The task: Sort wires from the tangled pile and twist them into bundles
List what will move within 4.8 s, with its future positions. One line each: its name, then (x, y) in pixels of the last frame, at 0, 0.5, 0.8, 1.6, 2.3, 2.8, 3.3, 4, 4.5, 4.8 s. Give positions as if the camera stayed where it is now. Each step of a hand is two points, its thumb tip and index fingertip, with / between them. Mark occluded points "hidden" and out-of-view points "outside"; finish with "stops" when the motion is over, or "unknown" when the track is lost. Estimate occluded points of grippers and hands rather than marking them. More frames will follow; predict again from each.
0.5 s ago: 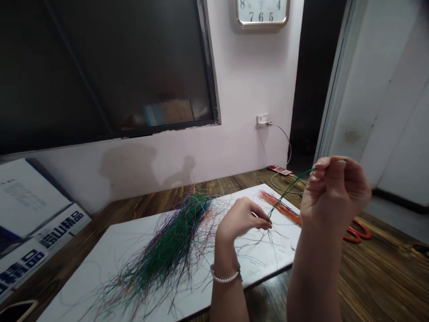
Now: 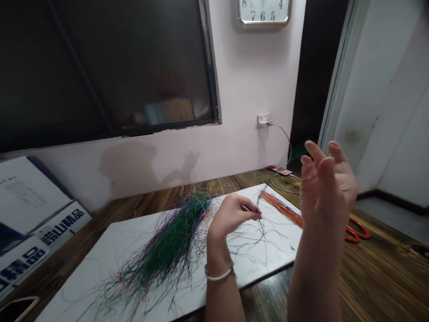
green wire bundle: (275, 176) (192, 180) (192, 186) (190, 189) (189, 188) (185, 192) (185, 195) (191, 189) (192, 187) (194, 185)
red-handled scissors: (355, 230) (355, 230) (325, 220) (318, 229) (306, 244) (268, 248) (251, 223) (253, 206) (250, 204) (246, 204)
left hand: (263, 217)/(262, 217) (228, 181)/(223, 180) (224, 177)/(220, 176) (213, 177)/(210, 177) (208, 177)/(206, 179) (201, 179)/(201, 181) (204, 180)/(203, 180) (209, 178)/(206, 179) stops
right hand: (326, 158)/(331, 147) (300, 163)/(295, 157) (321, 209)/(321, 209) unknown

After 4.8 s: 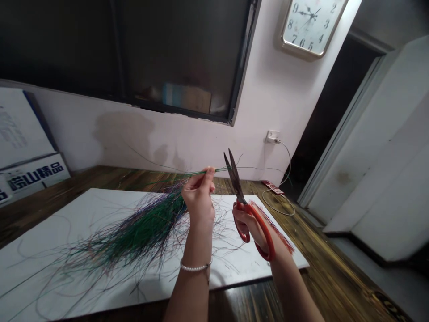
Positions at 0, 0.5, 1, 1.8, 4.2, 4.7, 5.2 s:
green wire bundle: (198, 173) (197, 175) (192, 177) (149, 169) hidden hidden (158, 151)
red-handled scissors: (245, 206) (239, 206) (236, 207) (266, 208) (321, 258) stops
left hand: (216, 169)/(210, 169) (214, 171)/(210, 173) (213, 172)/(209, 175) (201, 174)/(196, 174) unknown
right hand: (234, 215)/(242, 222) (228, 211)/(237, 218) (224, 207)/(234, 216) (251, 213)/(269, 226) unknown

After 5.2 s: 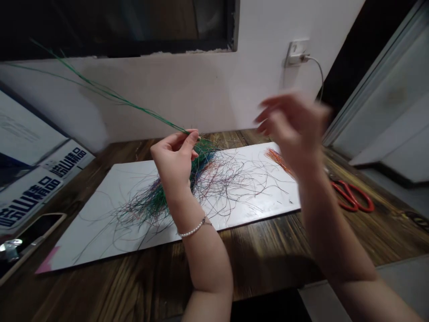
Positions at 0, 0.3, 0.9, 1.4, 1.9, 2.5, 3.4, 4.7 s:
green wire bundle: (127, 102) (133, 98) (151, 99) (166, 105) (225, 113) (252, 107) (253, 98) (266, 117)
left hand: (197, 131)/(197, 132) (199, 134)/(199, 135) (204, 139)/(205, 141) (205, 143)/(206, 145) (232, 146)/(234, 147) (250, 156)/(251, 161) (256, 154)/(259, 161) (250, 165)/(253, 171)
right hand: (247, 133)/(238, 130) (225, 169)/(222, 171) (224, 176)/(224, 176) (233, 167)/(231, 169) (250, 136)/(248, 136) (252, 123)/(253, 124) (260, 127)/(263, 130) (261, 129)/(263, 133)

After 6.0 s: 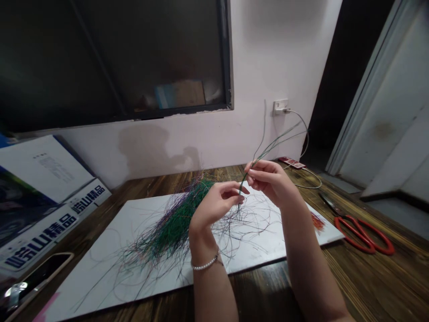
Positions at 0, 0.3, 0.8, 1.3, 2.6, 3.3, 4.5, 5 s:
green wire bundle: (255, 161) (257, 162) (261, 161) (262, 154) (272, 164) (277, 166) (260, 168) (261, 168)
left hand: (245, 198)/(249, 196) (246, 186)/(250, 189) (244, 173)/(245, 176) (248, 170)/(249, 174) (248, 173)/(247, 187) (247, 175)/(247, 187) (241, 174)/(242, 180) (244, 174)/(245, 182)
right hand: (249, 173)/(247, 172) (246, 176)/(245, 175) (246, 172)/(244, 171) (249, 168)/(247, 166) (257, 177)/(245, 180) (259, 174)/(248, 178) (254, 174)/(244, 165) (258, 171)/(253, 175)

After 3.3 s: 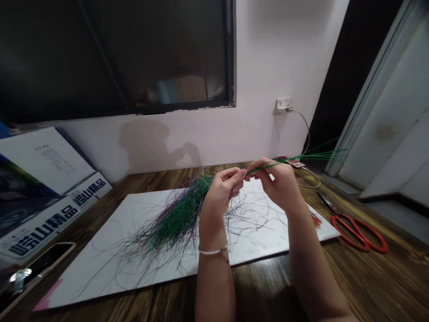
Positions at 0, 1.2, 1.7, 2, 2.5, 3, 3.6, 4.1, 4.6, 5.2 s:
green wire bundle: (276, 163) (260, 164) (260, 164) (260, 164) (261, 163) (262, 164) (268, 164) (264, 165) stops
left hand: (247, 170)/(246, 183) (241, 170)/(242, 176) (244, 170)/(245, 178) (244, 169)/(245, 178) (249, 169)/(249, 176) (250, 168)/(250, 174) (254, 168)/(254, 175) (251, 164)/(251, 179) (249, 172)/(247, 182) (248, 173)/(254, 169)
right hand: (258, 170)/(248, 174) (254, 170)/(245, 161) (258, 167)/(253, 171) (257, 166)/(252, 172) (257, 166)/(251, 171) (261, 167)/(254, 168) (260, 168)/(256, 168) (259, 167)/(255, 172) (257, 171)/(250, 173) (260, 172)/(256, 173)

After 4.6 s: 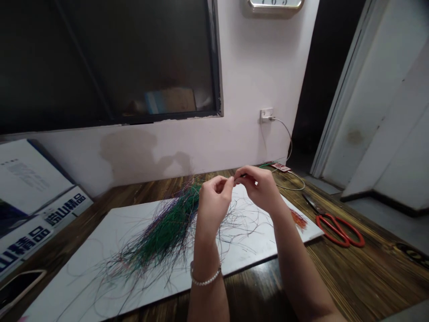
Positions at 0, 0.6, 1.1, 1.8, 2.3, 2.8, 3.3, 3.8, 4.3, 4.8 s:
green wire bundle: (251, 173) (250, 175) (261, 171) (250, 174) (255, 173) (258, 169) (254, 171) (244, 176) (252, 172) (249, 172)
left hand: (236, 180)/(234, 191) (235, 182)/(240, 177) (240, 185)/(242, 187) (235, 181)/(237, 185) (238, 182)/(241, 187) (238, 181)/(239, 187) (234, 184)/(232, 189) (232, 184)/(232, 181) (236, 179)/(232, 190) (224, 173)/(222, 186)
right hand: (243, 179)/(236, 182) (246, 180)/(242, 181) (250, 177)/(245, 185) (241, 175)/(240, 181) (247, 178)/(242, 181) (247, 175)/(242, 181) (243, 174)/(235, 182) (241, 180)/(233, 182) (243, 176)/(236, 183) (240, 175)/(232, 181)

